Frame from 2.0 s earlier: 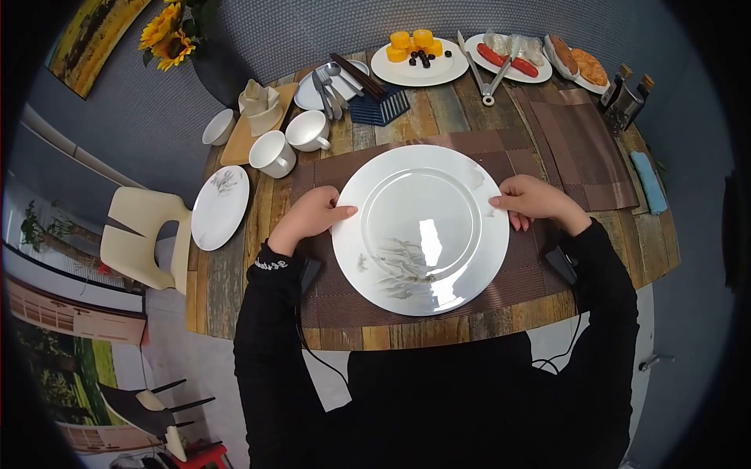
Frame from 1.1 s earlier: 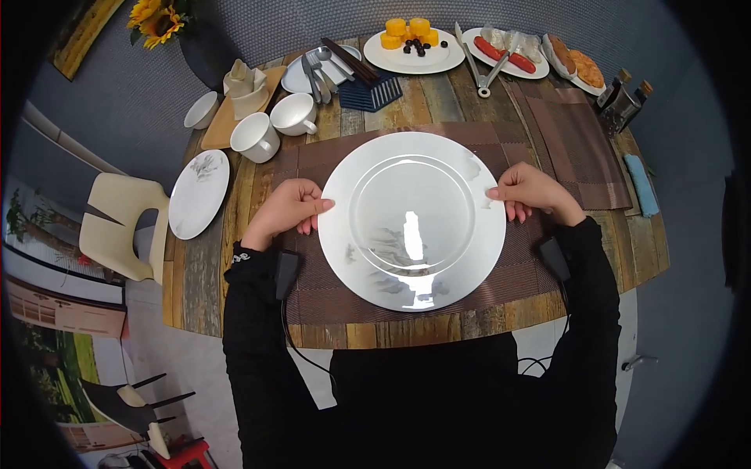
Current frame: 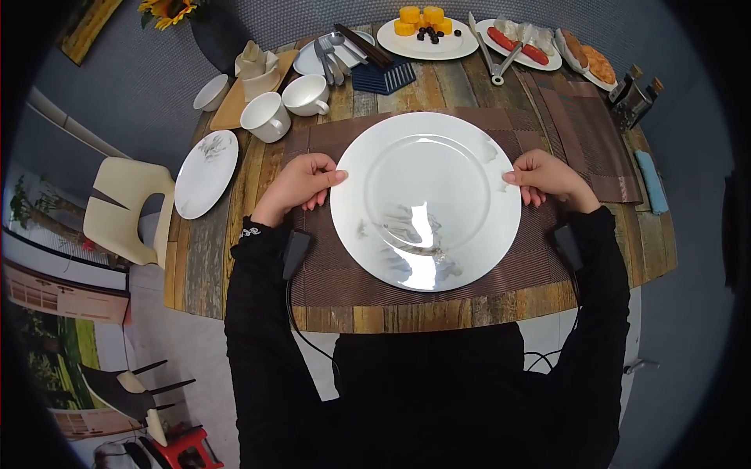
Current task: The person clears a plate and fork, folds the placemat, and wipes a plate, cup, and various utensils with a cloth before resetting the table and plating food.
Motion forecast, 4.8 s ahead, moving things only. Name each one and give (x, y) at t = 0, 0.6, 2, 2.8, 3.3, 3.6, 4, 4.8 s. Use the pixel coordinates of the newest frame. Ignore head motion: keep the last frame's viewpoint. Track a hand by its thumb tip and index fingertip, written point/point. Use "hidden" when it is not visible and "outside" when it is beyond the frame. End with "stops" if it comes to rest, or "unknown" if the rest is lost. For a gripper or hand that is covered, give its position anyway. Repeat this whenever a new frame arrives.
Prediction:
left hand: (345, 175)/(335, 183) (347, 174)/(336, 184) (321, 150)/(321, 170) (312, 148)/(320, 154) (309, 145)/(316, 156) (311, 146)/(318, 151) stops
right hand: (506, 176)/(523, 190) (508, 177)/(525, 191) (522, 156)/(527, 175) (466, 126)/(465, 130) (358, 115)/(358, 118) (345, 73)/(354, 75) (345, 69)/(356, 79) (346, 65)/(348, 73)

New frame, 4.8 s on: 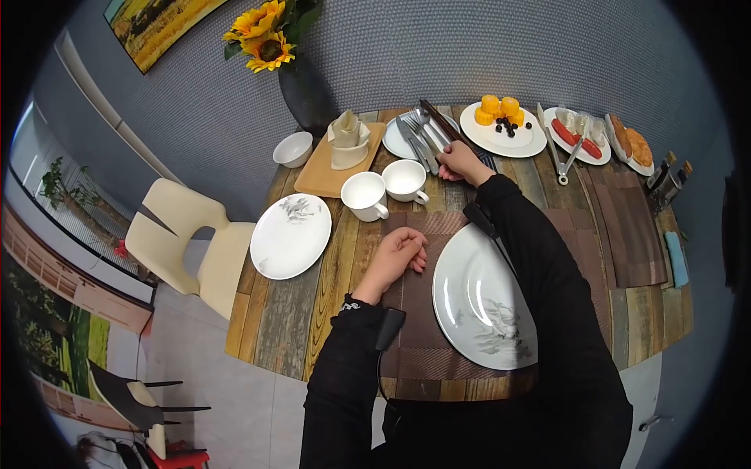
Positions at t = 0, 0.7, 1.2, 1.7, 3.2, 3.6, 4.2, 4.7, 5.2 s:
silver dinner fork: (427, 137) (442, 140) (444, 248) (407, 295) stops
silver table knife: hidden hidden hidden hidden (414, 140) (414, 140) (412, 135) (482, 158) (579, 243)
left hand: (421, 238)/(425, 242) (418, 237)/(423, 242) (441, 233)/(438, 253) (411, 284)/(399, 303) (383, 254)/(380, 271) (379, 254)/(378, 270) (379, 254)/(378, 270) (379, 255)/(379, 270) (472, 273)/(459, 283)
right hand: (440, 155)/(440, 162) (468, 164)/(464, 170) (468, 285)/(464, 292) (439, 359)/(430, 351) (438, 163)/(440, 162) (422, 156)/(427, 151) (415, 155)/(423, 147) (491, 181)/(501, 182) (584, 267)/(590, 269)

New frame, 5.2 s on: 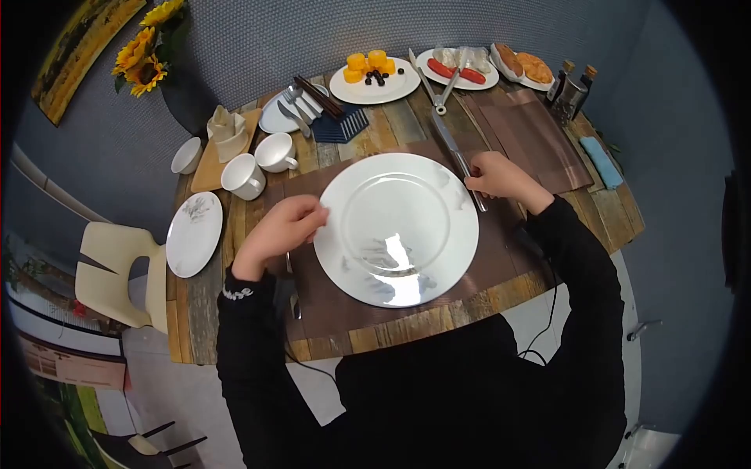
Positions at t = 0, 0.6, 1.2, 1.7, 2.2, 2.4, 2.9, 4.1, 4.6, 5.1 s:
silver table knife: (459, 161) (482, 188) (481, 193) (482, 195) (489, 201) stops
blue hexagonal coaster: (340, 124) (340, 124) (340, 124) (340, 124) (340, 124) (340, 124) (336, 123) (338, 126) (335, 131) (412, 140)
left hand: (328, 213)/(321, 227) (496, 261)/(490, 255) (494, 264)/(504, 239) (501, 269)/(509, 240) (469, 262)/(476, 245) (390, 225)/(395, 218) (262, 206)/(271, 211) (259, 210)/(268, 212) (295, 176)/(307, 184) (393, 148)/(404, 156)
right hand: (471, 182)/(480, 183) (493, 213)/(508, 219) (487, 202)/(495, 197) (490, 205)/(498, 202) (476, 187)/(491, 192) (442, 169)/(447, 169) (352, 146)/(354, 137) (364, 141)/(365, 143) (386, 139)/(374, 122) (451, 135)/(451, 119)

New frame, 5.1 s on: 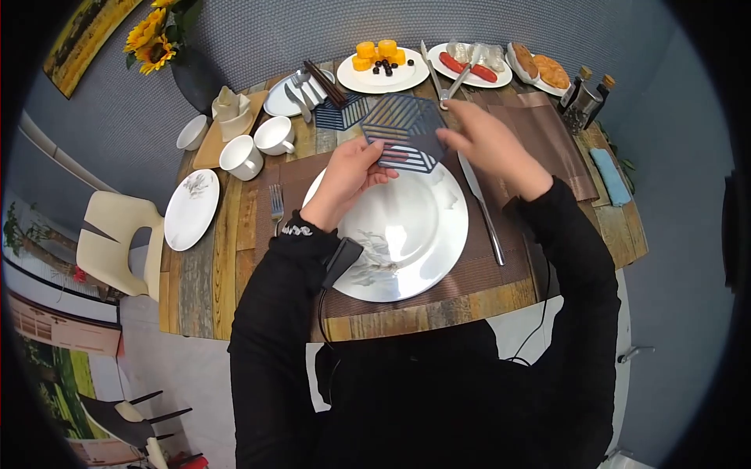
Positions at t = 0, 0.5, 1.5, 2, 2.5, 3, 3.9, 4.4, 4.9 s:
blue hexagonal coaster: (404, 134) (494, 120) (476, 129) stops
white cup with handle: (241, 157) (241, 157) (241, 157) (241, 157) (241, 157) (241, 157) (238, 161) (275, 135) (443, 115)
left hand: (383, 141)/(394, 150) (441, 126)/(441, 118) (455, 152)/(463, 143) (456, 150)/(457, 147) (390, 135)/(396, 131) (265, 180)/(269, 188) (236, 184)/(239, 166) (271, 169)/(277, 140) (436, 145)/(439, 134)
right hand: (444, 132)/(447, 115) (517, 117)/(520, 127) (500, 132)/(510, 142) (497, 137)/(506, 145) (444, 139)/(446, 140) (297, 174)/(302, 167) (243, 165)/(251, 177) (290, 142)/(304, 157) (466, 123)/(471, 141)

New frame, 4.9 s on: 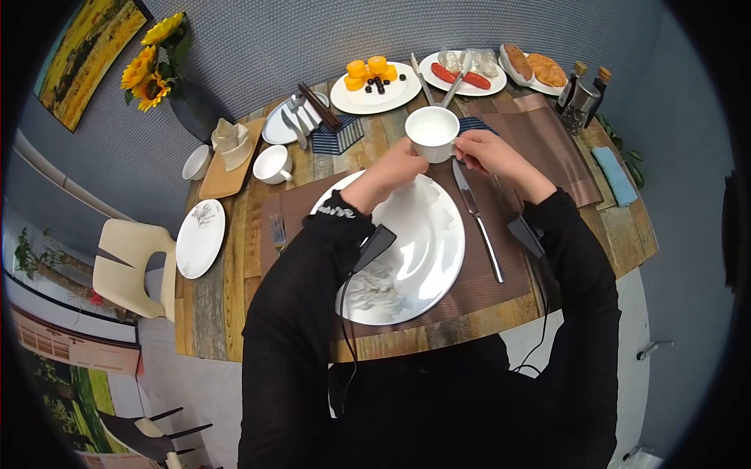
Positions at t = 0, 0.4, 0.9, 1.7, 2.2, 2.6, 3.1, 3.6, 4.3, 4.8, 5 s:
white cup with handle: (432, 134) (476, 128) stops
metal serving tongs: (437, 90) (437, 90) (437, 90) (437, 90) (437, 90) (430, 77) (433, 75) (421, 61) (389, 77) (387, 75) (376, 70)
left hand: (425, 167)/(429, 154) (474, 151)/(479, 138) (465, 145)/(472, 134) (268, 194)/(273, 210) (237, 211)/(243, 220) (236, 213)/(242, 222) (242, 213)/(249, 223) (246, 214)/(254, 224) unknown
right hand: (455, 141)/(461, 159) (494, 137)/(497, 153) (495, 134)/(500, 145) (403, 172)/(407, 168) (393, 119)/(396, 113) (418, 92)/(441, 73) (422, 94)/(453, 80) (416, 77)/(438, 67) (399, 93)/(408, 87) (402, 90)/(409, 86) (395, 89)/(404, 83)

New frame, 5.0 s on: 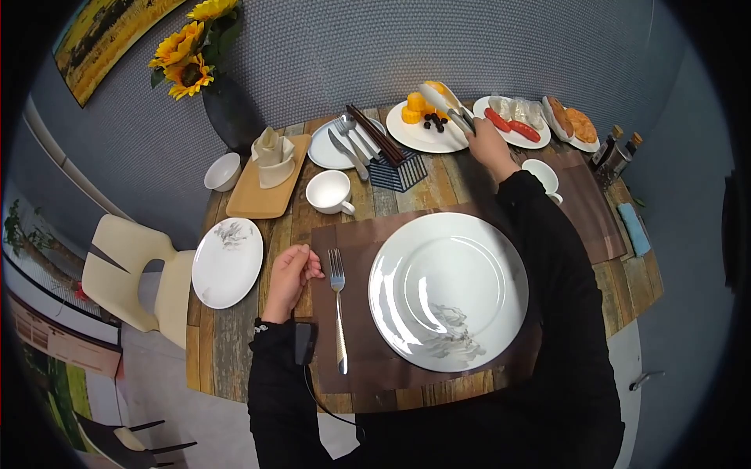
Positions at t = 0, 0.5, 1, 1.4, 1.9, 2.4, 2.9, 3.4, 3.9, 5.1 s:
metal serving tongs: (452, 110) (466, 242) (466, 293) (489, 267) (570, 147) (550, 145) (552, 146) (554, 149) (553, 139) (488, 268)
yellow corn cob piece: (433, 91) (419, 213) (415, 281) stops
red sausage: (524, 130) (524, 130) (524, 130) (524, 130) (524, 130) (524, 130) (527, 130) (529, 132) (515, 109) (430, 265)
right hand: (469, 134)/(475, 128) (508, 263)/(500, 236) (516, 308)/(502, 278) (531, 289)/(520, 249) (578, 177)/(583, 155) (566, 168)/(569, 152) (565, 167)/(567, 155) (566, 173)/(567, 163) (572, 172)/(568, 158) (531, 282)/(517, 253)

